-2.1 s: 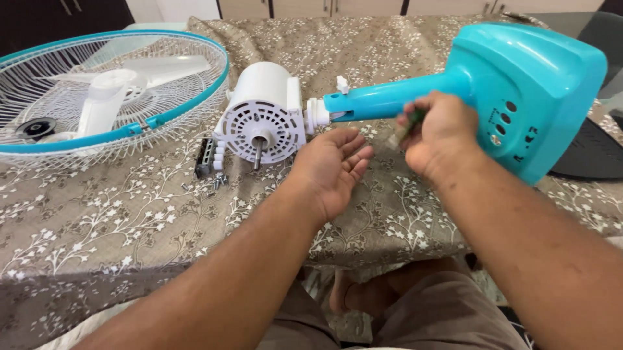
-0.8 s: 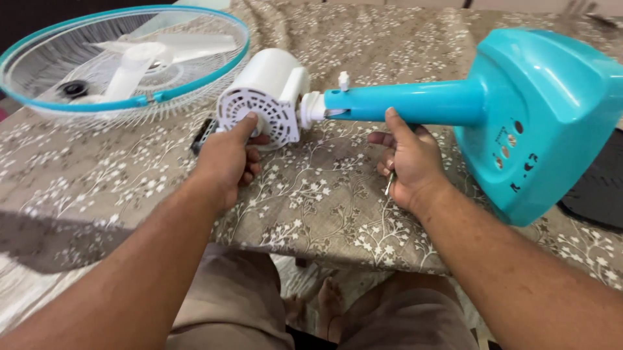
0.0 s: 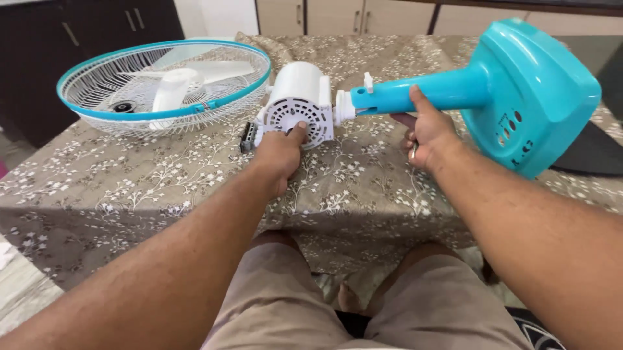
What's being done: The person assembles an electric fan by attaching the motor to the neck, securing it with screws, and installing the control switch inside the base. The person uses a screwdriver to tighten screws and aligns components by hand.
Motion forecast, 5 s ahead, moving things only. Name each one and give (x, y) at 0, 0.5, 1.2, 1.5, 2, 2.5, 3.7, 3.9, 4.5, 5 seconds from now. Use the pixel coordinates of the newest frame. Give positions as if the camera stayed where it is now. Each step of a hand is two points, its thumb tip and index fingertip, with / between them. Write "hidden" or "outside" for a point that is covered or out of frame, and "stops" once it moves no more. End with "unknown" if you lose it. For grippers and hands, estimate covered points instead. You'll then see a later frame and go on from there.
turquoise fan stand with white motor: (433, 91) (450, 107) (444, 111) stops
green screwdriver: (414, 151) (440, 158) (439, 175) (436, 181) (435, 183) (434, 186) (392, 58) (384, 61) (375, 63) (378, 67)
left hand: (303, 123)/(309, 143) (314, 136)/(315, 153) (315, 142)/(320, 164) (316, 143)/(315, 162) (317, 149)/(313, 162) (317, 141)/(318, 159) (351, 152)/(348, 109) (351, 151)/(347, 102) (339, 141)/(313, 91) (339, 142)/(311, 90)
right hand: (414, 87)/(406, 100) (436, 102)/(427, 113) (429, 117)/(424, 137) (425, 119)/(420, 136) (428, 116)/(420, 137) (432, 120)/(423, 142) (382, 51)/(393, 38) (373, 63)/(390, 35) (367, 65)/(368, 39) (373, 58)/(379, 44)

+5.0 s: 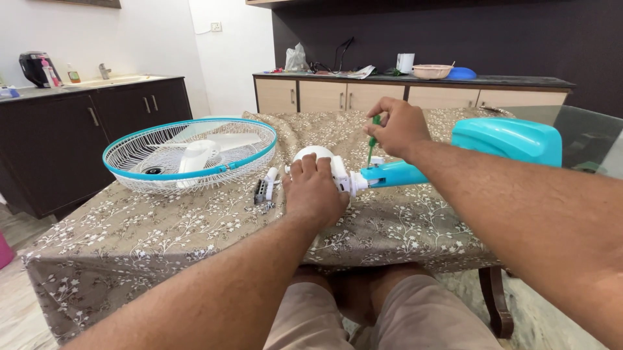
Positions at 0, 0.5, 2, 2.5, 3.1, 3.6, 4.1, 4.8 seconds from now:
green screwdriver: (374, 138) (372, 135) (365, 134) (332, 148) (206, 221) (216, 226) stops
left hand: (346, 197)/(321, 157) (346, 197)/(321, 157) (347, 196)/(321, 157) (337, 162)/(325, 154) (208, 226)/(199, 228) (290, 183)/(271, 168) (354, 193)/(335, 169) (354, 193)/(333, 169)
right hand: (368, 131)/(371, 121) (369, 134)/(368, 114) (364, 127)/(365, 111) (340, 122)/(343, 116) (349, 202)/(355, 188) (399, 157)/(377, 139) (376, 161)/(374, 146) (370, 158)/(375, 148)

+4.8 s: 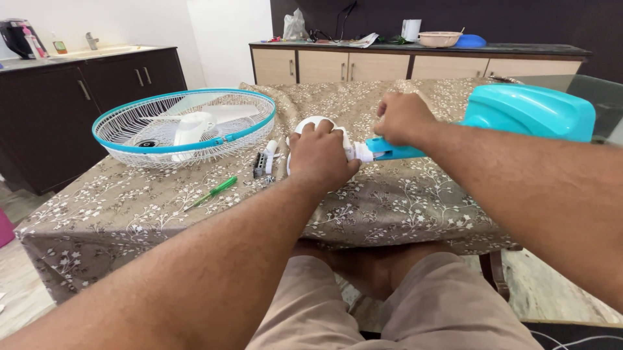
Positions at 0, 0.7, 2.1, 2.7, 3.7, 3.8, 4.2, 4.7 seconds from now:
right hand: (374, 129)/(379, 118) (378, 133)/(387, 126) (378, 138)/(393, 131) (383, 135)/(384, 125) (372, 153)/(382, 124) (374, 152)/(385, 125) (375, 153)/(391, 145) (374, 155)/(384, 128)

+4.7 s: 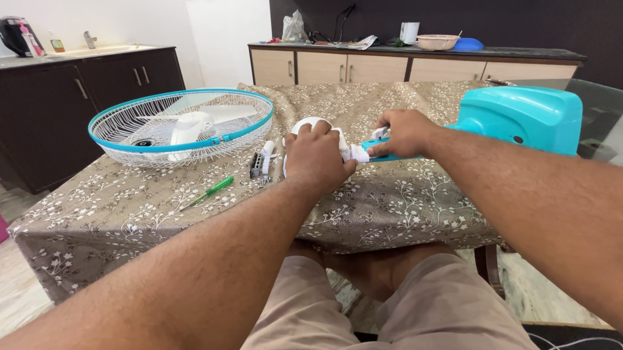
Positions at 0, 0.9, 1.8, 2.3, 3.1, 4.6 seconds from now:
left hand: (353, 166)/(332, 139) (353, 167)/(332, 140) (353, 167)/(332, 140) (353, 168)/(332, 140) (358, 163)/(338, 122) (241, 218)/(235, 212)
right hand: (371, 157)/(380, 130) (374, 158)/(386, 143) (371, 155)/(377, 130) (372, 155)/(379, 135) (383, 156)/(389, 140) (382, 152)/(394, 134)

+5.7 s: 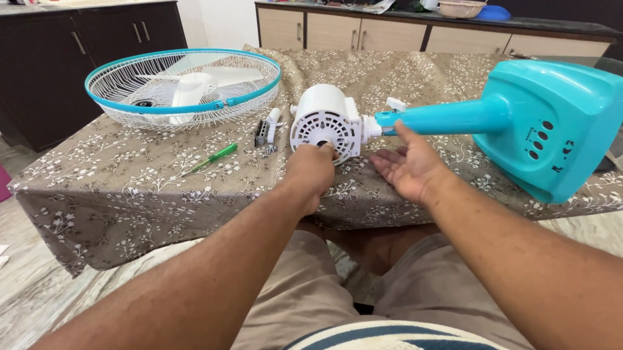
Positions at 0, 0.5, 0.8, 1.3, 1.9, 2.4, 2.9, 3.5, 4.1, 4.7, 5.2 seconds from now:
turquoise fan stand with white motor: (453, 118) (451, 109) (450, 95) (451, 86) (453, 89) (453, 89) (454, 93) (437, 97) (442, 104) (446, 111) (445, 96)
left hand: (329, 145)/(337, 162) (328, 130)/(332, 144) (338, 100)/(343, 111) (352, 88)/(353, 98) (344, 98)/(346, 110) (353, 114)/(352, 123) (362, 132)/(360, 142) (401, 141)/(392, 137) (394, 129)/(377, 130) (328, 85)/(331, 101) (339, 65)/(341, 74)
right hand: (399, 123)/(391, 146) (451, 99)/(431, 109) (457, 88)/(436, 97) (462, 81)/(443, 88) (443, 95)/(433, 112) (434, 90)/(435, 99) (502, 108)/(555, 95) (436, 100)/(456, 90) (521, 114)/(529, 131) (554, 96)/(526, 108) (520, 79)/(511, 98)

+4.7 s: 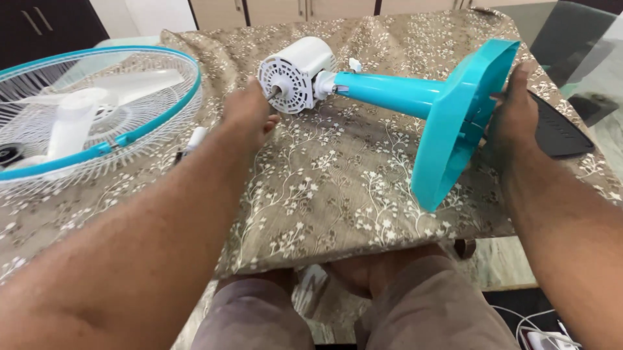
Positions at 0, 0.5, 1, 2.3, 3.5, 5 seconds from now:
turquoise fan stand with white motor: (404, 96) (400, 76) (371, 94) (339, 112) (334, 122) (334, 122)
black switch block with white buttons: (181, 157) (181, 157) (181, 157) (181, 157) (170, 175) (310, 178)
left hand: (254, 82)/(264, 101) (268, 48)/(272, 60) (267, 42)/(269, 52) (269, 163)/(268, 142) (160, 201)/(158, 196) (305, 185)/(304, 186)
right hand: (526, 64)/(493, 78) (487, 48)/(476, 71) (458, 40)/(442, 60) (376, 141)/(409, 130) (344, 185)/(366, 197) (308, 206)/(331, 196)

